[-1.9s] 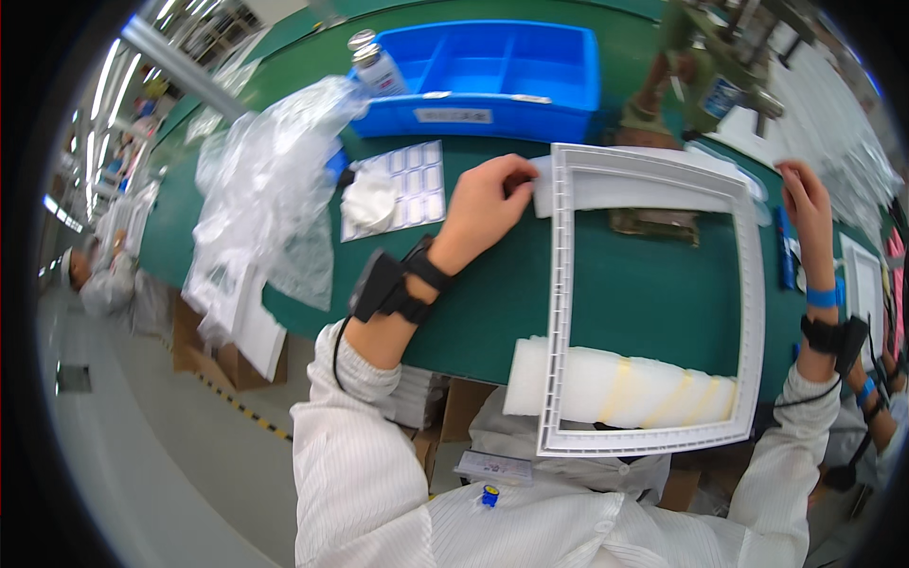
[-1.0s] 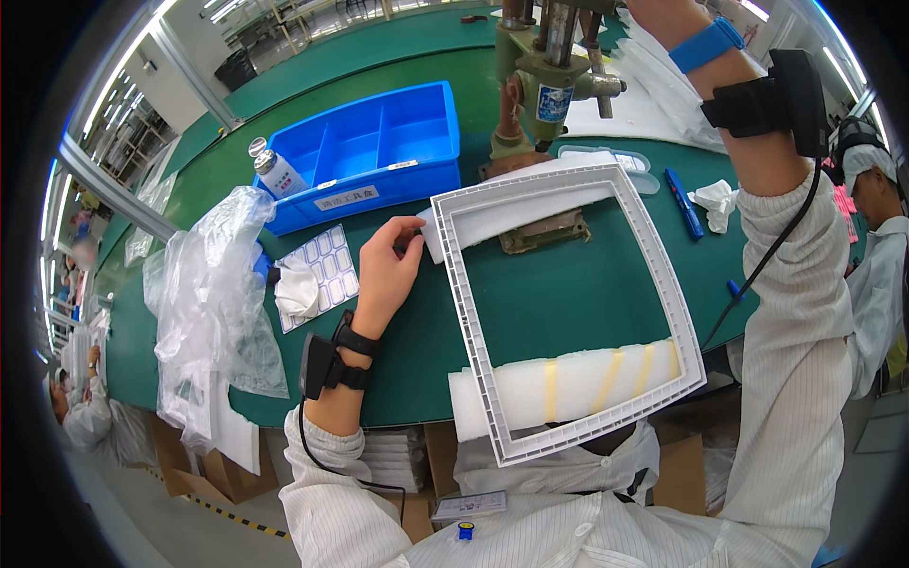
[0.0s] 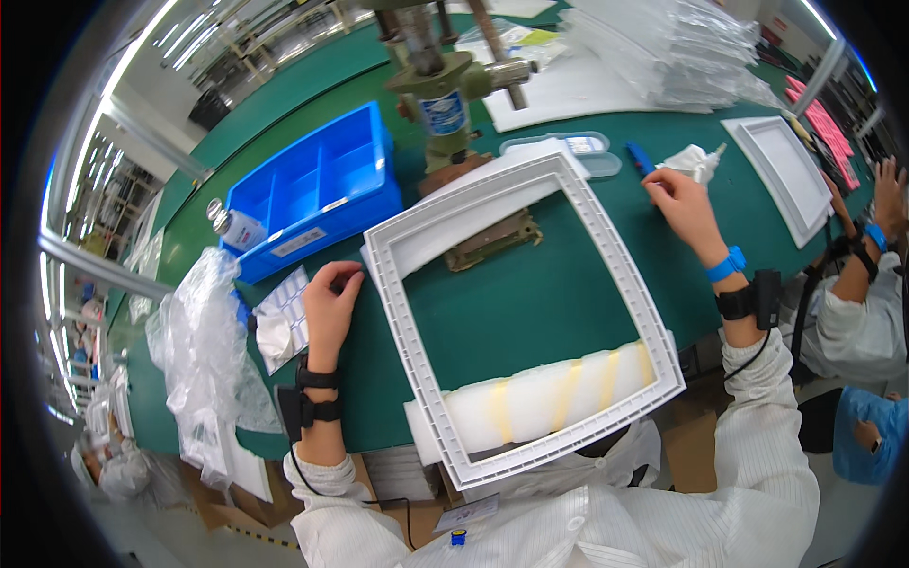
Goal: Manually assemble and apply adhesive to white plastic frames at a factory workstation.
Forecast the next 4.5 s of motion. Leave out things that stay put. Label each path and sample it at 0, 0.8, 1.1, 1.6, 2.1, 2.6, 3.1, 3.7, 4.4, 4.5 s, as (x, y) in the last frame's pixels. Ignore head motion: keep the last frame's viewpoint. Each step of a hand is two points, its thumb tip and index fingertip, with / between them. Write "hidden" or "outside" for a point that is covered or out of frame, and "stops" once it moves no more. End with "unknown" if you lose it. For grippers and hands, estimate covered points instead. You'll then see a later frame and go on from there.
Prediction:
white plastic frame: (518, 312) (518, 312) (520, 318) (524, 316) (523, 311) (521, 316) (533, 328) (531, 354) (542, 337) (541, 337)
white foam block with yellow tape: (537, 400) (537, 400) (537, 400) (537, 400) (537, 400) (537, 400) (537, 400) (537, 400) (552, 454) (552, 453)
left hand: (359, 276)/(358, 268) (360, 268)/(368, 258) (385, 277)/(377, 256) (354, 272)/(359, 246) (362, 267)/(362, 262) (364, 264)/(365, 252) (381, 270)/(378, 255) (376, 274)/(354, 251) (480, 475)/(486, 452) (484, 475)/(490, 450)
right hand: (652, 184)/(650, 183) (653, 268)/(642, 259) (631, 289)/(631, 270) (629, 285)/(626, 275) (629, 281)/(621, 270) (627, 290)/(620, 275) (683, 330)/(670, 296) (690, 355)/(681, 320) (663, 276)/(646, 270) (662, 278)/(645, 271)

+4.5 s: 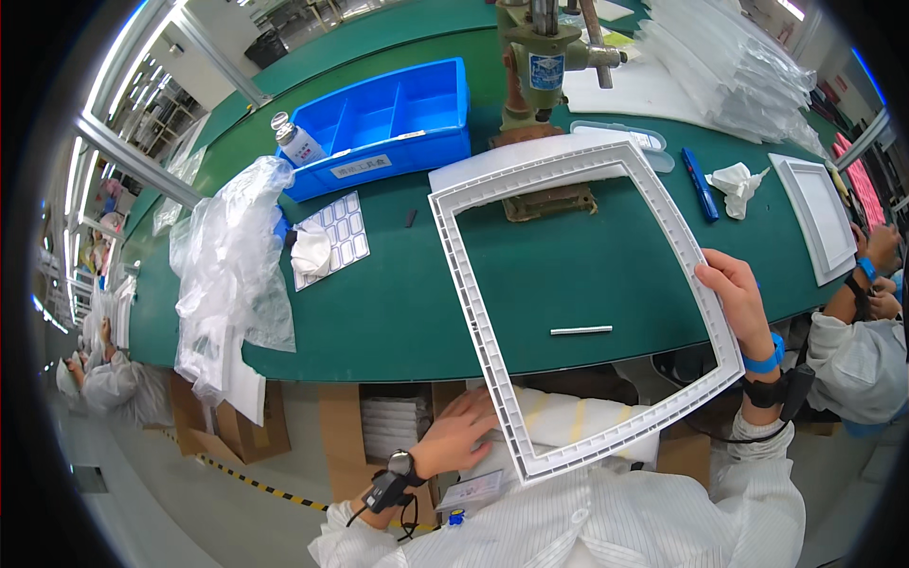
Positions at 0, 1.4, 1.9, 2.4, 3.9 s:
white plastic frame: (579, 301) (600, 318) (587, 298) (574, 277) (566, 271)
white foam block with yellow tape: (561, 426) (570, 274) (546, 288) stops
silver metal rod: (581, 329) (581, 329) (595, 335) (406, 275) (413, 209)
cloth-wrapped press lever: (591, 20) (591, 20) (591, 20) (591, 20) outside
left hand: (486, 438)/(499, 413) (475, 259)/(474, 235) (569, 353)/(587, 326) (429, 287)/(412, 245) (418, 225)/(417, 217)
right hand: (700, 267)/(684, 261) (724, 244)/(706, 247) (703, 234)/(686, 241) (682, 228)/(667, 233) outside

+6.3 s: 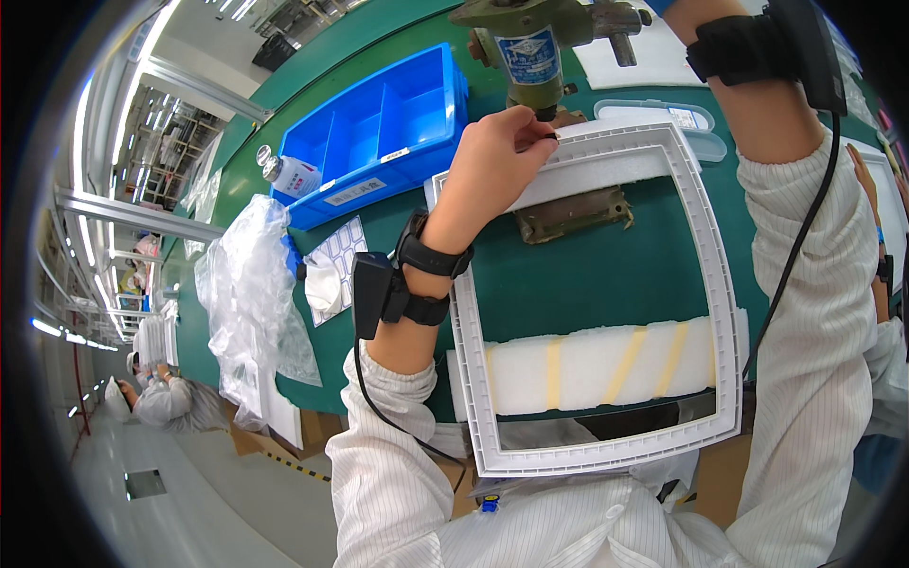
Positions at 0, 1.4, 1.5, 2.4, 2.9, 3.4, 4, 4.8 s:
cloth-wrapped press lever: hidden hidden (705, 62) (695, 129) (688, 137) (682, 137) (673, 138) (681, 139)

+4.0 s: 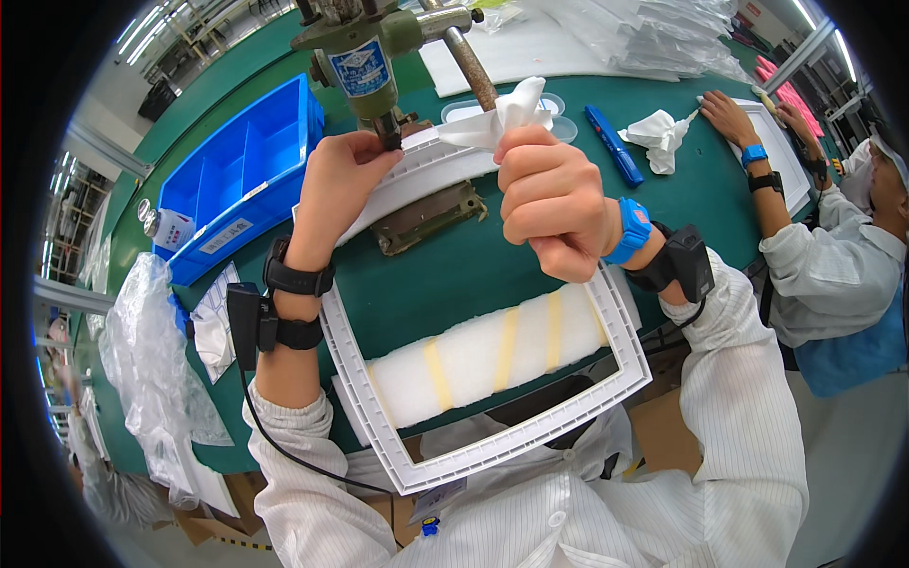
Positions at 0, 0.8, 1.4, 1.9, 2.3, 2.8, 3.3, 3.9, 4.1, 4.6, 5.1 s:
small dark pin: (393, 146) (399, 145) (415, 134) (420, 132) (424, 131) (318, 146) hidden hidden hidden hidden hidden
cloth-wrapped press lever: (511, 121) (508, 121) (348, 102) outside outside outside outside stops
left hand: (396, 155)/(387, 155) (401, 151)/(386, 150) (416, 143)/(406, 138) (416, 144)/(412, 142) (417, 144)/(416, 141) (314, 161)/(312, 152) (294, 289)/(294, 279) (288, 279)/(286, 267) (289, 278)/(287, 264) (290, 279)/(288, 264) (289, 291)/(289, 274)
right hand: (546, 239)/(547, 231) (553, 240)/(543, 230) (646, 142)/(630, 151) unknown

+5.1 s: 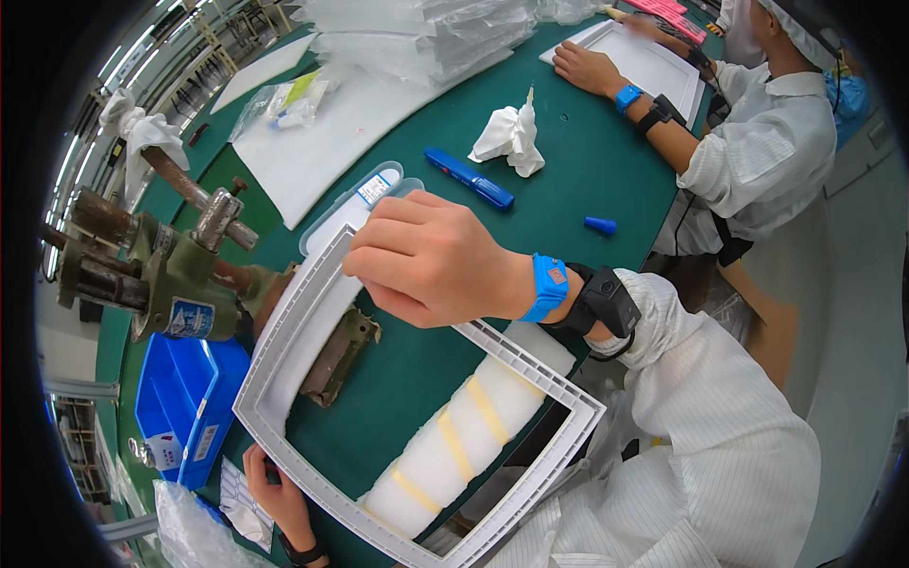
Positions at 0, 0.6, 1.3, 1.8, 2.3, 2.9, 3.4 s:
left hand: (279, 459)/(270, 446) (280, 462)/(269, 446) (264, 468)/(252, 454) (262, 461)/(252, 452) (258, 465)/(252, 460) (248, 463)/(246, 463) (296, 565)/(337, 521)
right hand: (370, 276)/(371, 274) (373, 322)/(380, 318) (373, 407)/(421, 394) (369, 411)/(378, 400) (360, 420)/(393, 405) (357, 416)/(389, 408) (383, 370)/(393, 358)

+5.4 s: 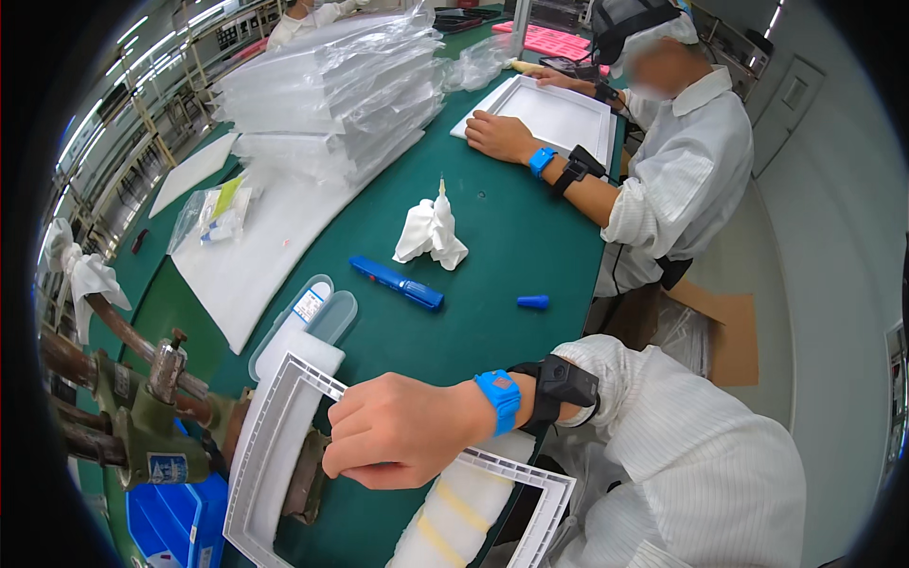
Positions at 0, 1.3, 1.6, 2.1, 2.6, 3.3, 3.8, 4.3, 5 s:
left hand: outside/(272, 565) outside/(273, 565) (261, 551)/(278, 550) (260, 540)/(286, 540) (262, 554)/(284, 562) (267, 557)/(288, 561) (254, 557)/(284, 557) (262, 552)/(282, 551) (263, 555)/(283, 552)
right hand: (351, 465)/(348, 469) (362, 460)/(365, 458) (412, 409)/(391, 396) (458, 384)/(448, 384) (433, 411)/(441, 403) (431, 404)/(432, 395) (476, 354)/(463, 352) (484, 369)/(475, 370) (485, 372)/(479, 374)

